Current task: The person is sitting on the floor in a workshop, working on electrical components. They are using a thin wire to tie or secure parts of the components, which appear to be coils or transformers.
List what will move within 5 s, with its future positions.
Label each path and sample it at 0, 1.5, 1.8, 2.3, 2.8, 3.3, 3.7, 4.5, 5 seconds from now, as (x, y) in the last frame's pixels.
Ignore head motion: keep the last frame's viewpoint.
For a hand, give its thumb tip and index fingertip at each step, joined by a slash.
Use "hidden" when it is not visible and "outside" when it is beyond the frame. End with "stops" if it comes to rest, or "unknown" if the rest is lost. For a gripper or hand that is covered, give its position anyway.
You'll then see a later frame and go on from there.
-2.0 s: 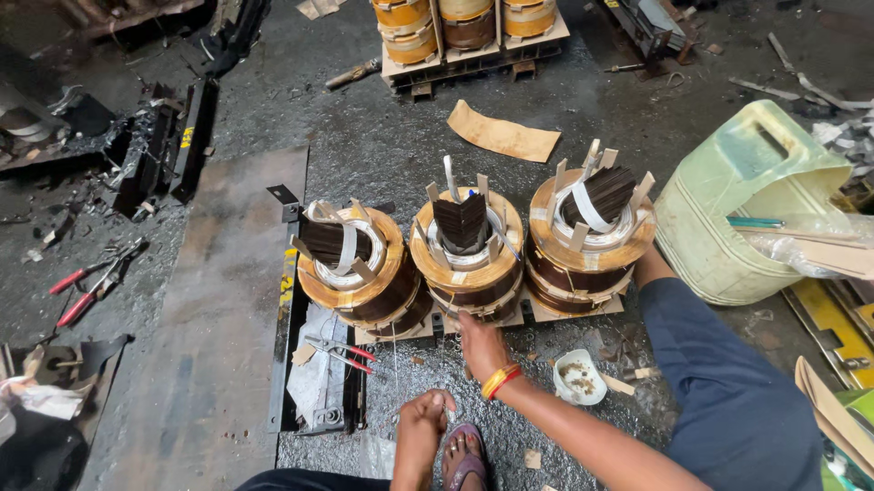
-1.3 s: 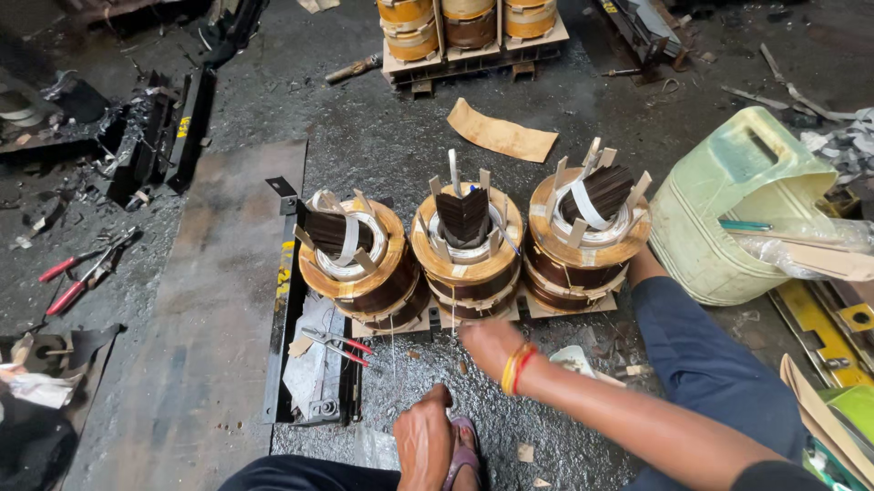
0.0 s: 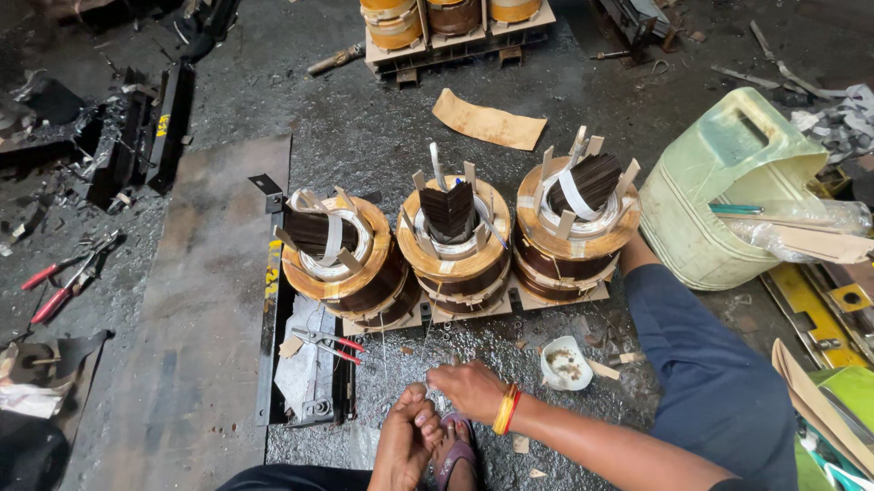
small metal knife: (426, 372) hidden (437, 311) (408, 362) (440, 302) (418, 357) (457, 348) (455, 304) (509, 326)
thin coil lead wire: (425, 341) (428, 330) (427, 336) (418, 337) (433, 337) (417, 336) (430, 332) (437, 304) (437, 304)
left hand: (430, 398)/(424, 396) (427, 396)/(422, 392) (423, 391)/(417, 390) (418, 392)/(415, 386) (424, 416)/(424, 398) (406, 379)/(414, 372) (405, 373)/(412, 379) (355, 359)/(379, 356) (469, 296)/(480, 290)
right hand: (447, 360)/(445, 356) (456, 351)/(445, 340) (448, 326)/(444, 323) (422, 358)/(421, 366) (463, 330)/(455, 324) (443, 357)/(450, 366) (465, 350)/(466, 357) (468, 311)/(463, 310) (512, 342)/(502, 351)

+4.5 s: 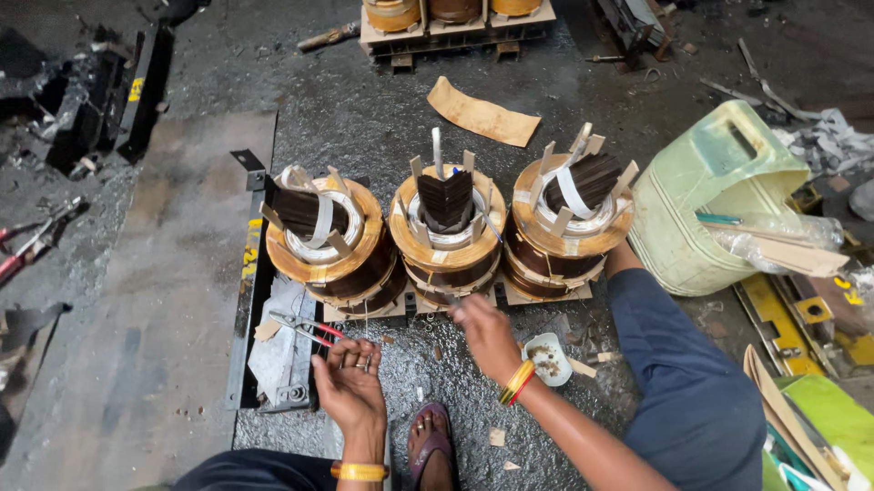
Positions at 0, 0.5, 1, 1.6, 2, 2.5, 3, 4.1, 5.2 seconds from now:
small metal knife: (448, 300) (503, 327) (521, 306) (441, 308) (450, 274) (442, 312) (467, 280) (472, 287) (470, 277)
thin coil lead wire: (426, 303) (426, 303) (426, 303) (413, 311) (411, 307) (411, 304) (417, 306) (402, 292) (423, 303)
left hand: (331, 356)/(359, 354) (461, 292)/(472, 286) (464, 299)/(473, 289) (429, 334)/(436, 334) (428, 328)/(440, 328) (433, 325)/(443, 325) (435, 336)/(437, 329) (411, 319)/(409, 294) (443, 330)/(452, 326)
right hand: (462, 308)/(455, 307) (506, 344)/(494, 354) (521, 321)/(510, 330) (469, 310)/(465, 307) (461, 296)/(460, 296) (456, 305)/(452, 311) (479, 288)/(480, 291) (482, 296)/(487, 307) (477, 292)/(475, 295)

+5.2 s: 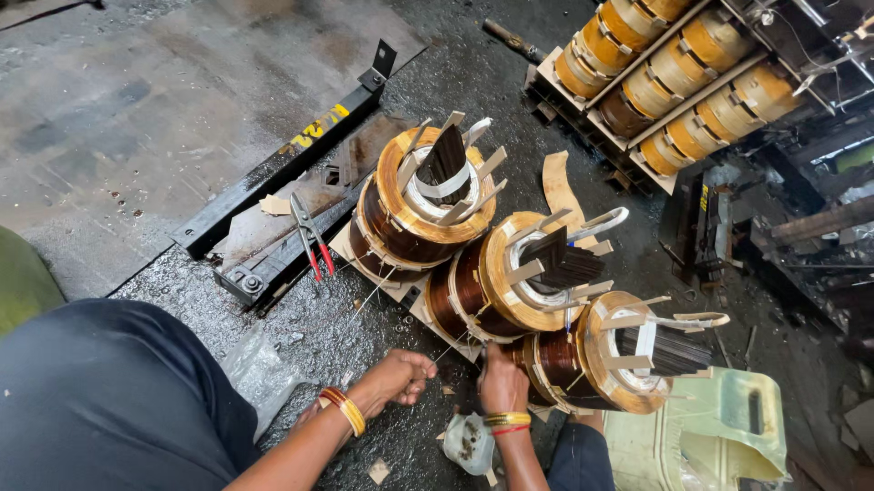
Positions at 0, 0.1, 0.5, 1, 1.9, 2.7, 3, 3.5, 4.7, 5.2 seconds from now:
small metal knife: (481, 345) (460, 345) (463, 370) (478, 335) (433, 353) (480, 334) (485, 340) (457, 350) (470, 323) (449, 336)
thin coil lead wire: (451, 346) (449, 345) (458, 317) (451, 349) (446, 331) (455, 345) (457, 333) (450, 331) stops
left hand: (421, 374)/(433, 379) (419, 371)/(432, 379) (411, 334)/(427, 308) (417, 371)/(432, 379) (419, 360)/(430, 366) (421, 377)/(417, 373) (426, 348)/(439, 361) (412, 365)/(410, 370) (431, 353)/(441, 356) (424, 349)/(435, 348)
right hand: (476, 364)/(469, 364) (473, 368)/(471, 366) (471, 382)/(462, 395) (478, 364)/(467, 360) (433, 364)/(430, 346) (484, 354)/(478, 349) (479, 361)/(469, 371) (464, 368)/(458, 371) (470, 344)/(470, 342) (460, 352)/(457, 354)

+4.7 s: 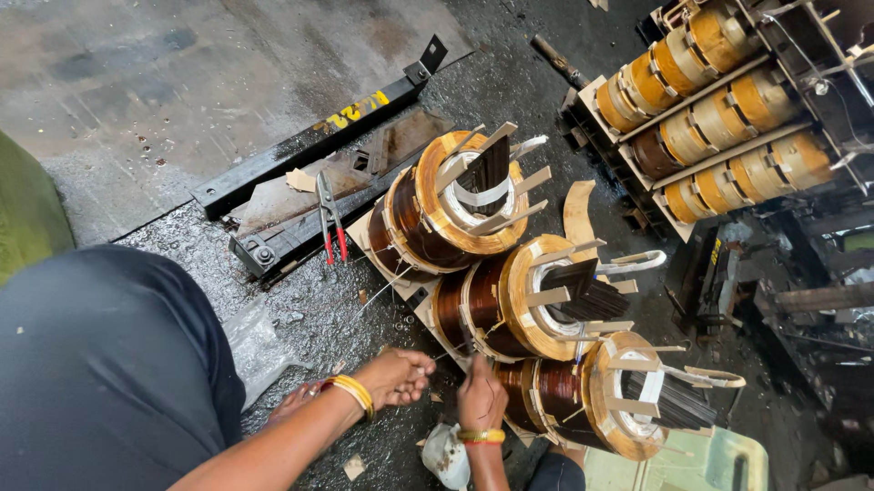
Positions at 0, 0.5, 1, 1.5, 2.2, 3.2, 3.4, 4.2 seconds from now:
small metal knife: (471, 344) (445, 352) (481, 381) (481, 373) (480, 376) (475, 378) (435, 391) (477, 396)
thin coil lead wire: (452, 351) (450, 345) (451, 343) (461, 374) (454, 378) (449, 390) (448, 387) (461, 377)
left hand: (426, 368)/(437, 373) (420, 362)/(432, 364) (411, 327)/(427, 320) (453, 386)/(459, 398) (439, 392)/(445, 406) (422, 429)/(417, 422) (422, 422)/(416, 419) (439, 387)/(441, 394)
right hand: (468, 366)/(467, 363) (454, 370)/(450, 371) (475, 396)/(461, 404) (486, 394)/(486, 375) (481, 397)/(483, 381) (473, 390)/(473, 399) (466, 416)/(461, 405) (486, 417)/(485, 406)

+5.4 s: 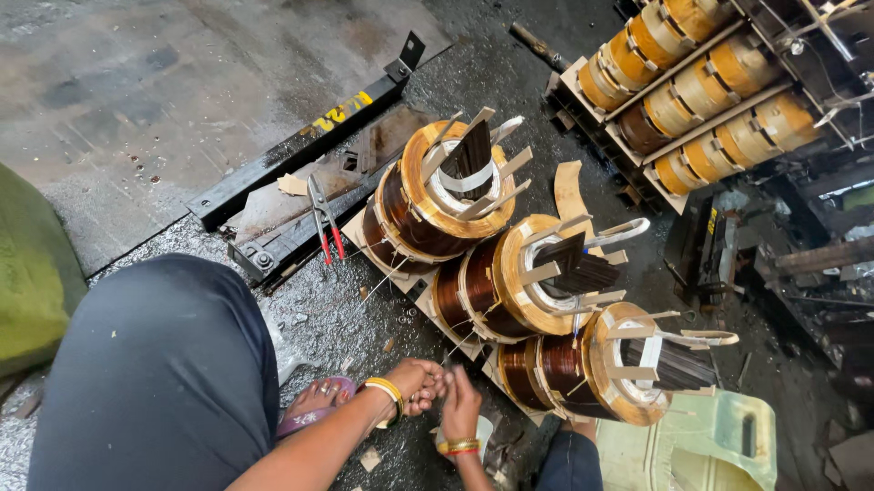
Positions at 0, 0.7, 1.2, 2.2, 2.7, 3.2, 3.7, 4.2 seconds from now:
small metal knife: (448, 368) (459, 373) (486, 348) (491, 343) (463, 357) (454, 382) (480, 376) (456, 383)
left hand: (438, 380)/(451, 381) (435, 389)/(427, 387) (439, 406)/(436, 399) (448, 385)/(456, 392) (443, 381)/(450, 379) (444, 384)/(453, 393) (424, 343)/(430, 335) (429, 380)/(446, 390)
right hand: (458, 367)/(454, 363) (489, 379)/(482, 368) (490, 376)/(485, 366) (492, 368)/(490, 360) (473, 370)/(467, 368) (467, 393)/(464, 395) (480, 393)/(475, 397) (481, 375)/(476, 369)

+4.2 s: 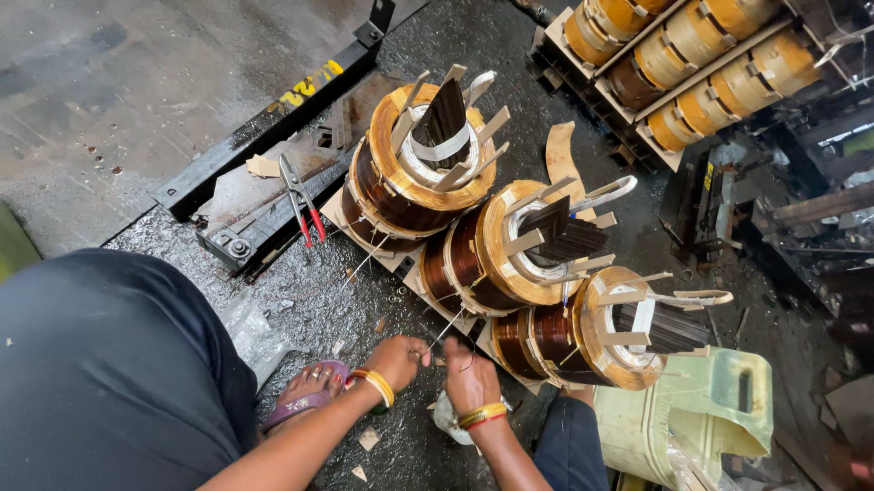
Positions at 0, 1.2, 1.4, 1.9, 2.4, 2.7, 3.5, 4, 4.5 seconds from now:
small metal knife: (440, 357) (486, 369) (478, 362) (465, 366) (463, 360) (459, 386) (451, 480) outside (491, 454)
left hand: (411, 356)/(429, 365) (458, 369)/(467, 375) (447, 371)/(451, 383) (434, 385)/(446, 384) (453, 380)/(465, 389) (455, 415)/(467, 423) (430, 446)/(450, 446) (425, 456)/(447, 456) (413, 438)/(442, 431)
right hand: (464, 348)/(460, 341) (483, 381)/(475, 377) (476, 379)/(469, 376) (465, 384)/(460, 380) (469, 376)/(465, 371) (469, 418)/(468, 414) outside outside (492, 484)/(491, 481)

